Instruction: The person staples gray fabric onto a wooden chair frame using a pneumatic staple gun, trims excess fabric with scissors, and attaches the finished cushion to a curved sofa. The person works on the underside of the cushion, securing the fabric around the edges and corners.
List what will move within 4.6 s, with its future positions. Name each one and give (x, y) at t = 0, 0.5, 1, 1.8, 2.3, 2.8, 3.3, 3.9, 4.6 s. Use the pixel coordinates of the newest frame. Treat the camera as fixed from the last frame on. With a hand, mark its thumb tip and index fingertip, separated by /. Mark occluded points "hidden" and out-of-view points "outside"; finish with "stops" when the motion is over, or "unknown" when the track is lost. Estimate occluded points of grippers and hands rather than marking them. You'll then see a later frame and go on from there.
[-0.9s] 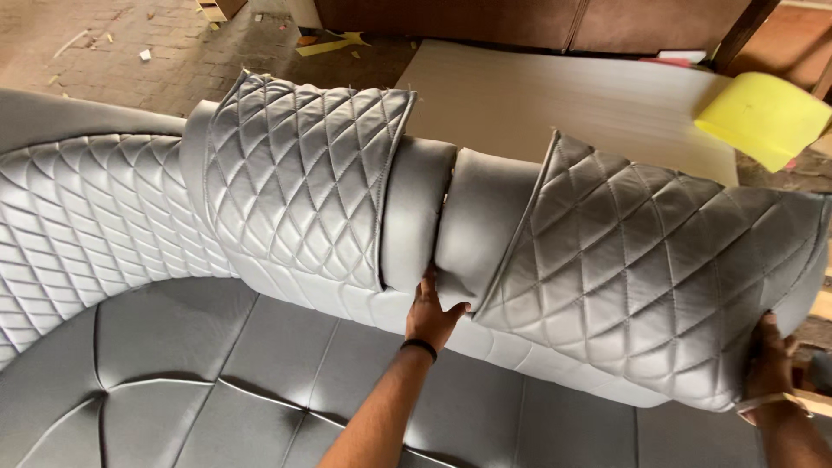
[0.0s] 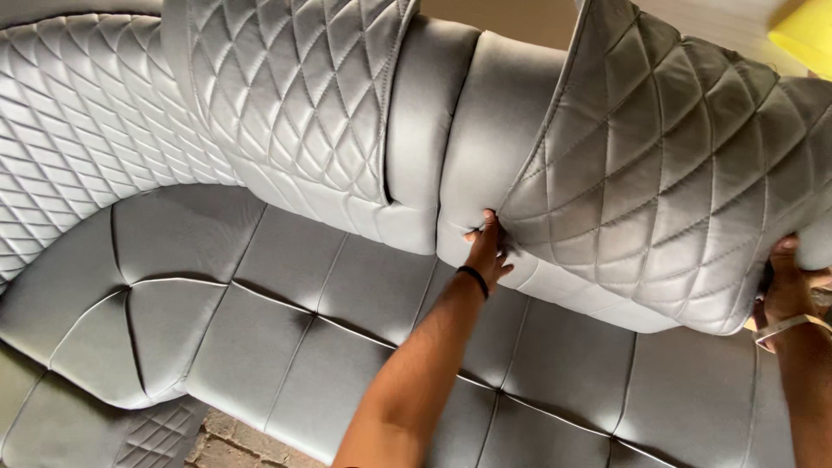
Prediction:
gray quilted backrest cushion: (637, 189) (627, 211) (612, 195) (614, 193) (625, 198) (628, 195) (651, 168) (649, 184) (602, 180)
left hand: (490, 211)/(466, 223) (487, 130)/(457, 51) (461, 123)/(459, 73) (503, 36)/(485, 43) (514, 32)/(501, 48) (436, 156)/(391, 129) (580, 78)/(567, 45) (567, 50)/(565, 42) (417, 213)/(416, 196)
right hand: (795, 237)/(817, 252) (770, 235)/(802, 257) (599, 106)/(671, 67) (628, 86)/(682, 68) (626, 86)/(682, 68) (628, 83)/(684, 68) outside (596, 121)/(644, 61) (623, 123)/(652, 80)

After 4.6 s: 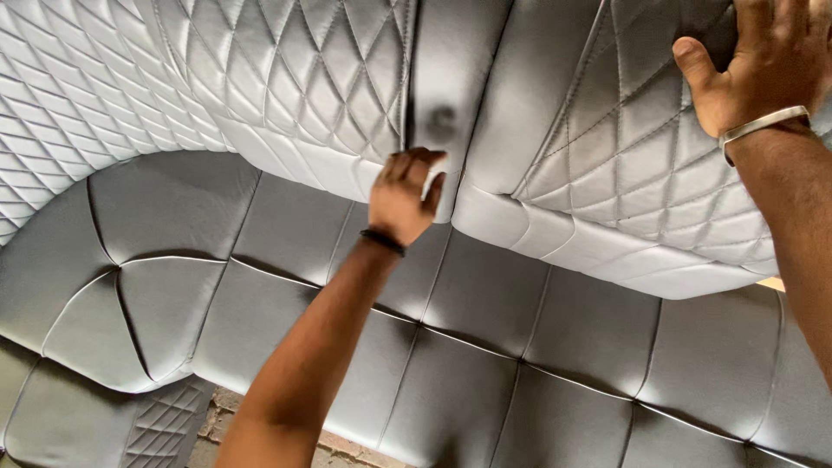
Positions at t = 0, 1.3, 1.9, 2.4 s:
gray quilted backrest cushion: (650, 137) hidden (667, 218) (667, 218)
left hand: (437, 181)/(436, 161) (395, 421)/(395, 406) outside outside

